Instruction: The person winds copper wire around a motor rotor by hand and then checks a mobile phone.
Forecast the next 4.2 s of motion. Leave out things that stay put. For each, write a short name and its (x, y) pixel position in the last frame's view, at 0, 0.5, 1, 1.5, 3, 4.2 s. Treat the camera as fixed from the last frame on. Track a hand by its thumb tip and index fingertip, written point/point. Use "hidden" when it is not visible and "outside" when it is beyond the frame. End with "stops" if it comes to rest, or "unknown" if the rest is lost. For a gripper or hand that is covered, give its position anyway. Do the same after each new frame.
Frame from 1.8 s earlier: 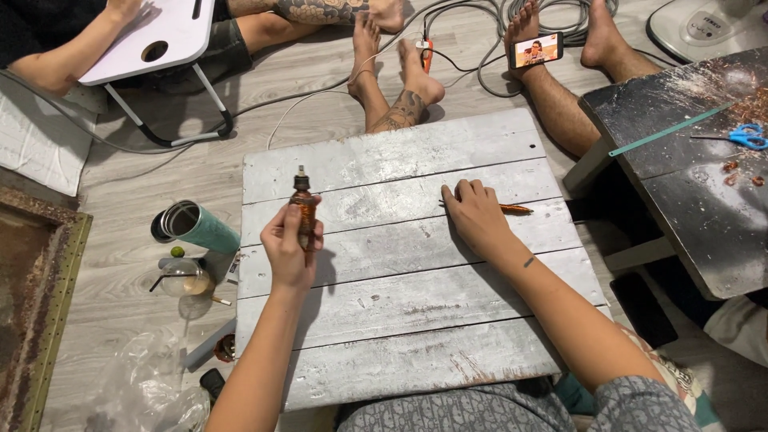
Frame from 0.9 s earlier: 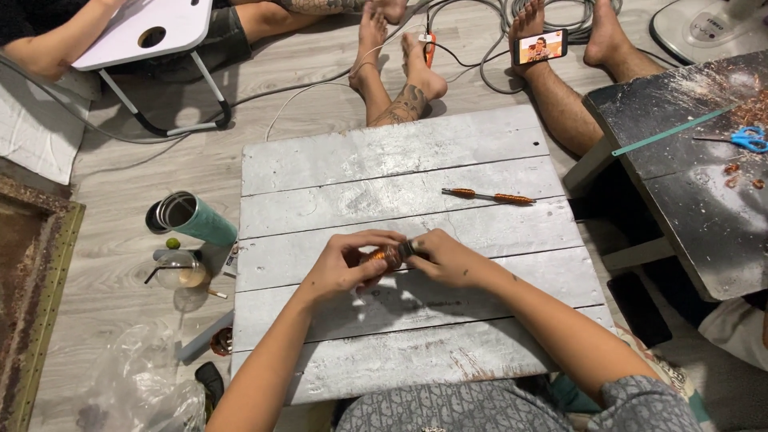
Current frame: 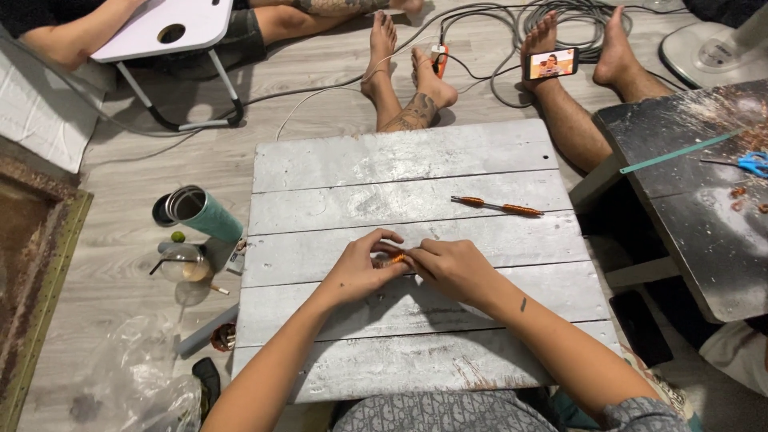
copper-wound motor rotor: (396, 259) (385, 232) (383, 263) (390, 257) (365, 244) (399, 248)
left hand: (409, 269)/(402, 242) (388, 228)/(386, 221) (391, 269)/(396, 250) (405, 269)/(397, 250) (360, 232)/(371, 227) (407, 255)/(403, 233)
right hand: (411, 257)/(411, 256) (402, 257)/(391, 245) (414, 250)/(406, 247) (411, 254)/(404, 250) (411, 250)/(412, 250) (415, 262)/(418, 261)

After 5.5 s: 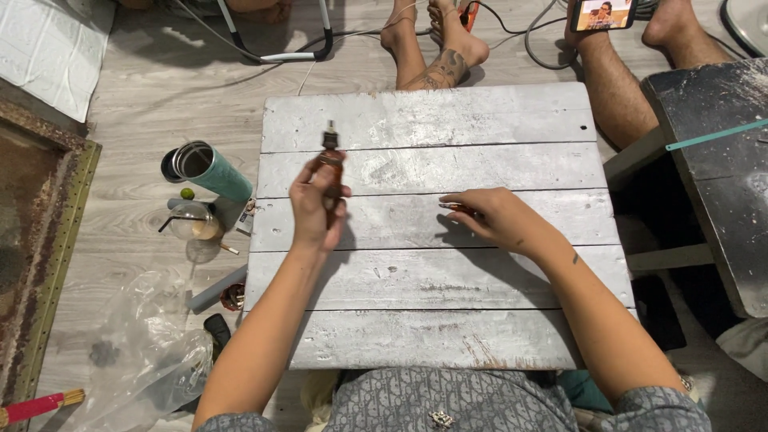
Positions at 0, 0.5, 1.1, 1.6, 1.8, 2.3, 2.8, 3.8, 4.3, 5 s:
copper-wound motor rotor: (330, 175) (279, 162) (336, 173) (389, 202) (394, 211) (400, 245) (397, 219) (393, 206) (393, 199) (412, 211)
thin metal rod wrapped with copper wire: (480, 211) (515, 182) (519, 188) (512, 192) stops
left hand: (331, 165)/(333, 157) (274, 148)/(276, 144) (344, 170)/(338, 156) (403, 211)/(394, 185) (404, 228)/(404, 202) (413, 263)/(408, 235) (410, 228)/(405, 202) (390, 189)/(402, 190) (393, 186)/(404, 190) (408, 216)/(408, 193)
right hand: (448, 215)/(442, 200) (485, 172)/(478, 167) (499, 184)/(478, 170) (408, 240)/(397, 239) (416, 236)/(410, 246) (426, 221)/(424, 220) (416, 225)/(413, 219) (421, 220)/(404, 207) (423, 216)/(402, 197) (421, 216)/(412, 194)

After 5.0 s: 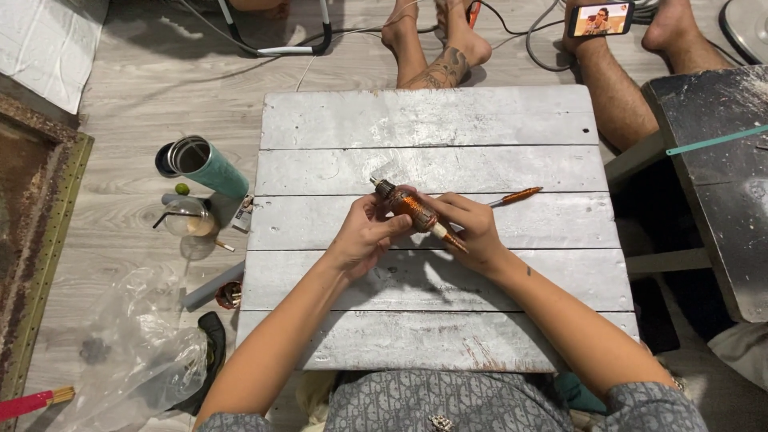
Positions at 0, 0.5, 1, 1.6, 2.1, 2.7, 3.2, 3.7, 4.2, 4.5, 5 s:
copper-wound motor rotor: (415, 212) (415, 205) (383, 183) (404, 209) (402, 253) (393, 190) (398, 217) (324, 157) (240, 138) (181, 134) (120, 144)
thin metal rod wrapped with copper wire: (496, 203) (496, 203) (496, 203) (496, 203) (496, 203) (496, 203) (462, 211) (434, 219) (483, 233) (514, 235) (549, 229)
left hand: (412, 218)/(411, 194) (421, 219)/(409, 185) (390, 198)/(370, 170) (412, 230)/(406, 195) (394, 278)/(406, 233) (397, 202)/(389, 174) (392, 238)/(393, 192) (311, 167)/(316, 142) (227, 150)/(236, 130) (166, 149)/(182, 130) (98, 164)/(118, 144)
right hand: (425, 218)/(416, 196) (414, 222)/(412, 212) (405, 236)/(400, 221) (457, 216)/(442, 215) (447, 212)/(433, 208) (423, 234)/(417, 232) (411, 219)/(406, 225) (396, 218)/(387, 193) (456, 230)/(439, 199) (490, 236)/(471, 209) (542, 217)/(524, 222)

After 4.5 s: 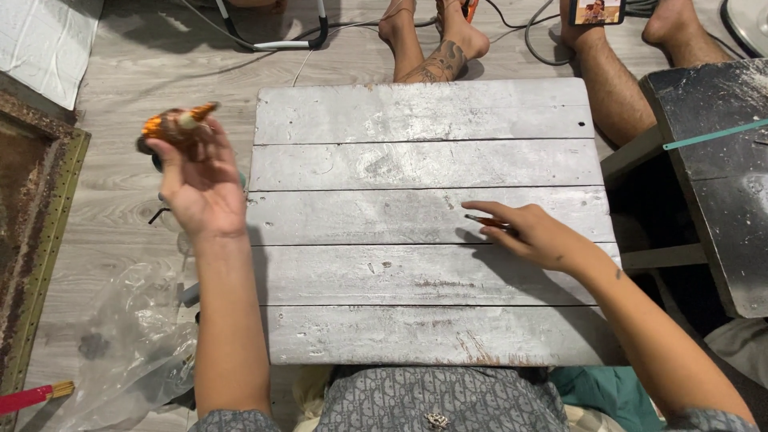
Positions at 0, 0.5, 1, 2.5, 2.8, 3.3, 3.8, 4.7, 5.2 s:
copper-wound motor rotor: (172, 128) (110, 138) (114, 141) (383, 162) (410, 200) (401, 189) (405, 182) (410, 196) (410, 189)
thin metal rod wrapped with copper wire: (506, 229) (542, 223) (531, 229) (535, 205) stops
left hand: (157, 143)/(173, 124) (88, 158)/(108, 138) (88, 158)/(100, 140) (397, 175)/(377, 149) (418, 224)/(414, 182) (409, 212)/(404, 171) (408, 205)/(400, 167) (417, 220)/(415, 178) (415, 212)/(406, 171)
right hand: (483, 230)/(465, 204) (536, 212)/(519, 216) (518, 190)/(513, 200) (400, 209)/(400, 213) (437, 173)/(423, 177) (443, 224)/(419, 215) (403, 254)/(399, 258) (448, 205)/(438, 211) (409, 230)/(407, 234)

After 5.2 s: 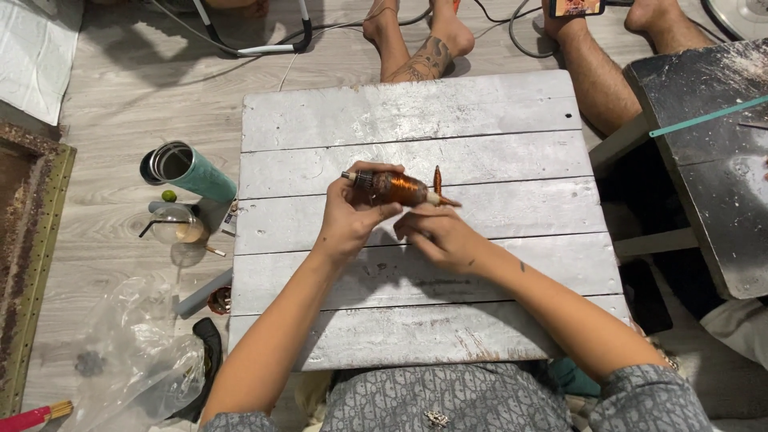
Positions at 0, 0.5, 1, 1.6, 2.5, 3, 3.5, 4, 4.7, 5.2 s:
copper-wound motor rotor: (401, 190) (404, 214) (392, 184) (407, 209) (389, 185) (412, 226) (399, 197) (407, 217) (387, 159) (336, 153)
left hand: (407, 213)/(396, 171) (406, 239)/(413, 194) (401, 207)/(390, 166) (416, 231)/(415, 186) (397, 205)/(385, 163) (413, 245)/(417, 202) (409, 213)/(405, 181) (405, 237)/(414, 198) (392, 157)/(387, 135) (348, 123)/(317, 106)
right hand: (403, 231)/(400, 234) (430, 200)/(421, 206) (396, 241)/(389, 247) (424, 207)/(415, 205) (399, 230)/(395, 238) (432, 207)/(422, 206) (409, 238)/(404, 233) (424, 205)/(411, 202) (547, 44)/(552, 26) (570, 13)/outside

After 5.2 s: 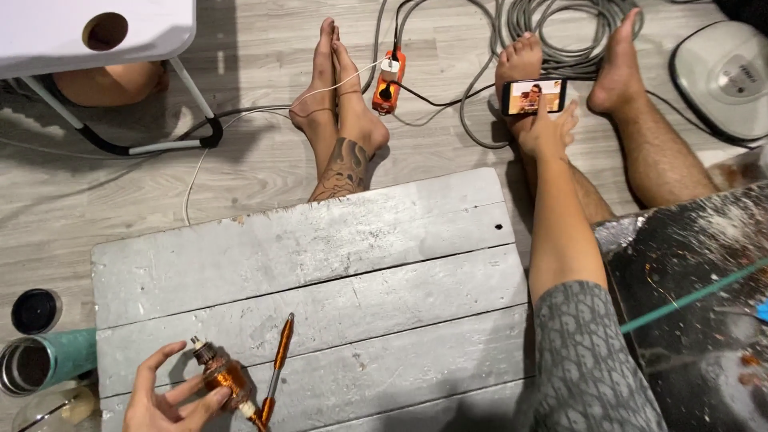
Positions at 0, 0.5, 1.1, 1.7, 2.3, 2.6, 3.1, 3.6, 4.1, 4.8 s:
copper-wound motor rotor: (226, 379) (237, 373) (252, 366) (245, 371) stops
smartphone with lit screen: (535, 96) (532, 99) (509, 115) outside outside outside outside outside outside (579, 110)
left hand: (224, 385)/(185, 346) (243, 365)/(194, 326) (237, 397)/(230, 345) outside outside outside outside outside outside (157, 351)/(146, 314)
right hand: (522, 126)/(541, 95) (520, 133)/(541, 98) (509, 158)/(536, 99) outside outside outside outside outside outside (580, 137)/(588, 81)

